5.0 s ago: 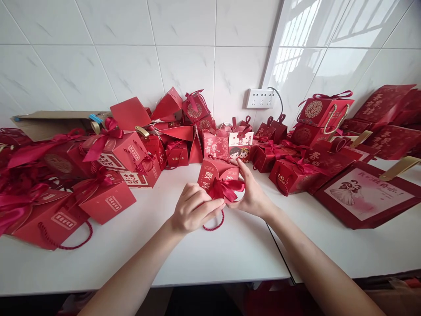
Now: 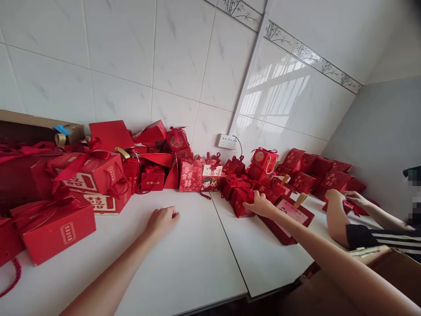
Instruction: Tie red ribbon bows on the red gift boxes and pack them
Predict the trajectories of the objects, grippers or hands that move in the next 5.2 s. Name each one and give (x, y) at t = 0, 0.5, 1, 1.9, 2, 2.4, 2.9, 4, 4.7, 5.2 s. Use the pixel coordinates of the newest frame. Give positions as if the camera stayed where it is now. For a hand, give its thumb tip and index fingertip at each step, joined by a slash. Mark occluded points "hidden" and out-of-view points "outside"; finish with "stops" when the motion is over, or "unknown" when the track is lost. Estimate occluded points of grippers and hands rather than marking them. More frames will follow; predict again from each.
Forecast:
red gift box with gold emblem and ribbon bow: (242, 202) (183, 207) (185, 209) (189, 208) (189, 208) (190, 209) (191, 204) stops
left hand: (177, 213)/(172, 221) (174, 198)/(172, 194) (179, 198)/(174, 194) (188, 210)/(179, 185) (190, 211)/(179, 185) (186, 211)/(179, 185) (188, 210)/(182, 203) (186, 206)/(183, 208) (187, 203)/(180, 204) (187, 207)/(178, 208)
right hand: (244, 202)/(254, 195) (182, 205)/(194, 195) (199, 201)/(194, 200) (201, 201)/(201, 209) (201, 201)/(203, 209) (191, 227)/(202, 192) (194, 217)/(206, 188) stops

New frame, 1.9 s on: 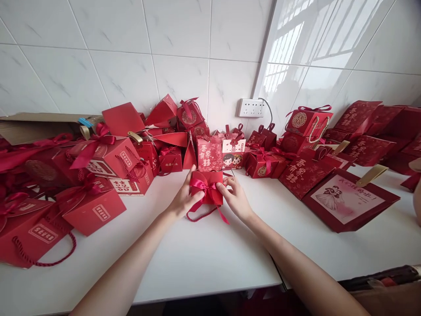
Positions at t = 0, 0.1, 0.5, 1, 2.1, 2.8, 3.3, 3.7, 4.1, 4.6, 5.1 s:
red gift box with gold emblem and ribbon bow: (207, 189) (207, 189) (208, 189) (210, 184) (210, 182) (211, 183) (212, 182) (212, 181) (207, 188) (202, 186) (200, 183)
left hand: (204, 191)/(193, 164) (207, 193)/(194, 164) (202, 192)/(193, 164) (205, 191)/(198, 183) (203, 187)/(200, 189) (203, 184)/(195, 185) (203, 188)/(194, 189) (200, 195)/(193, 193) (206, 190)/(204, 181) (200, 185)/(200, 185) (198, 183)/(198, 183)
right hand: (218, 182)/(220, 190) (219, 181)/(221, 190) (209, 209)/(219, 171) (214, 197)/(223, 167) (214, 197)/(222, 167) (216, 197)/(225, 165) (216, 198)/(225, 164) (217, 197)/(226, 163) (217, 204)/(217, 168) (215, 190)/(220, 199) (207, 201)/(217, 212)

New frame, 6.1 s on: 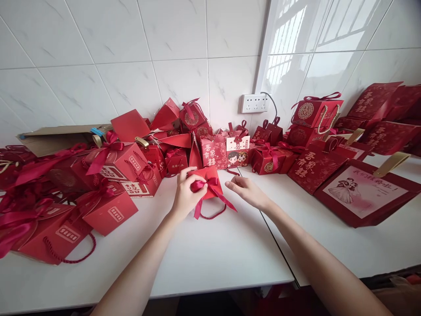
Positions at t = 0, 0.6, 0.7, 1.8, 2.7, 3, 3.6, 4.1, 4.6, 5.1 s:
red gift box with gold emblem and ribbon bow: (206, 183) (213, 185) stops
left hand: (205, 184)/(205, 184) (210, 188)/(203, 184) (210, 187)/(204, 186) (204, 181)/(199, 182) (205, 185)/(198, 193) stops
right hand: (224, 186)/(235, 193) (221, 182)/(230, 191) (221, 182)/(230, 191) (225, 177)/(232, 187) (230, 181)/(237, 189) (228, 182)/(236, 190) (225, 182)/(232, 189) (228, 182)/(234, 188) (234, 179)/(236, 181) (233, 193)/(237, 192)

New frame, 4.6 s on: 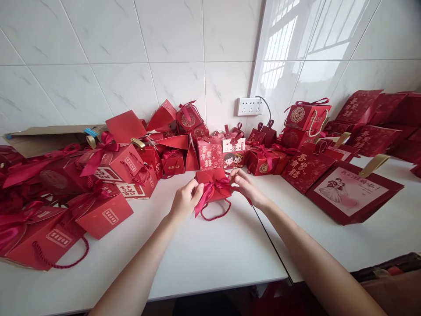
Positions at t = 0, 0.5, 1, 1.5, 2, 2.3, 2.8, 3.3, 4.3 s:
red gift box with gold emblem and ribbon bow: (213, 186) (213, 186) (212, 187) (214, 187) (220, 180) (228, 168) (214, 182) (207, 183) (229, 196)
left hand: (202, 186)/(193, 195) (202, 186)/(193, 196) (202, 186)/(193, 195) (203, 186)/(194, 196) (207, 190)/(199, 199) (197, 185)/(196, 194) (200, 181)/(198, 186) (221, 201)/(218, 205) (183, 178)/(181, 183)
right hand: (230, 180)/(232, 182) (230, 193)/(233, 193) (230, 185)/(232, 177) (222, 205)/(225, 162) (223, 195)/(230, 159) (227, 185)/(244, 152) (220, 196)/(227, 162) (212, 199)/(227, 167) (247, 194)/(236, 183)

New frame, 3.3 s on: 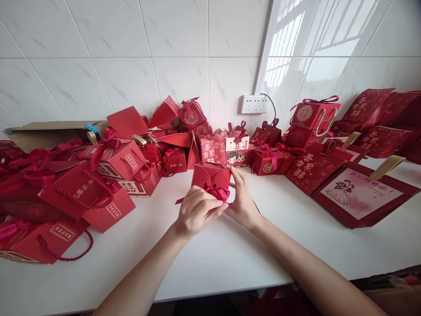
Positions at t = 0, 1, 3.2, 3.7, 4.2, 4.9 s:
red gift box with gold emblem and ribbon bow: (211, 183) (233, 197) hidden hidden hidden hidden
left hand: (225, 202)/(222, 206) (185, 176)/(183, 182) outside unknown
right hand: (216, 199)/(232, 166) (254, 195)/(240, 184) unknown

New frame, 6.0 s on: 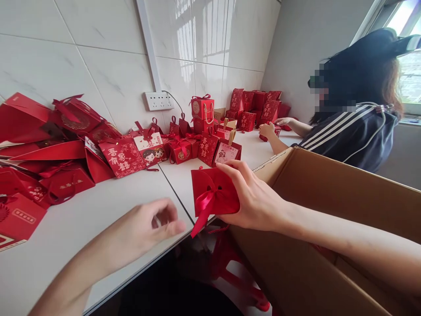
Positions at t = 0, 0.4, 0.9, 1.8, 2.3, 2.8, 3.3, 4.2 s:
red gift box with gold emblem and ribbon bow: (215, 192) (203, 200) (201, 204) (205, 203) (207, 203) stops
left hand: (187, 230)/(174, 232) (199, 195)/(192, 205) (194, 193)/(189, 204) (195, 193)/(187, 209) (198, 191)/(189, 205) (202, 191)/(190, 204) (196, 192)/(190, 209) (202, 198)/(193, 214)
right hand: (218, 210)/(215, 165) (211, 222)/(203, 176) (210, 192)/(224, 197) (220, 182)/(216, 183) (210, 176)/(212, 181) (207, 181)/(209, 186) (215, 184)/(225, 188) (224, 214)/(200, 180)

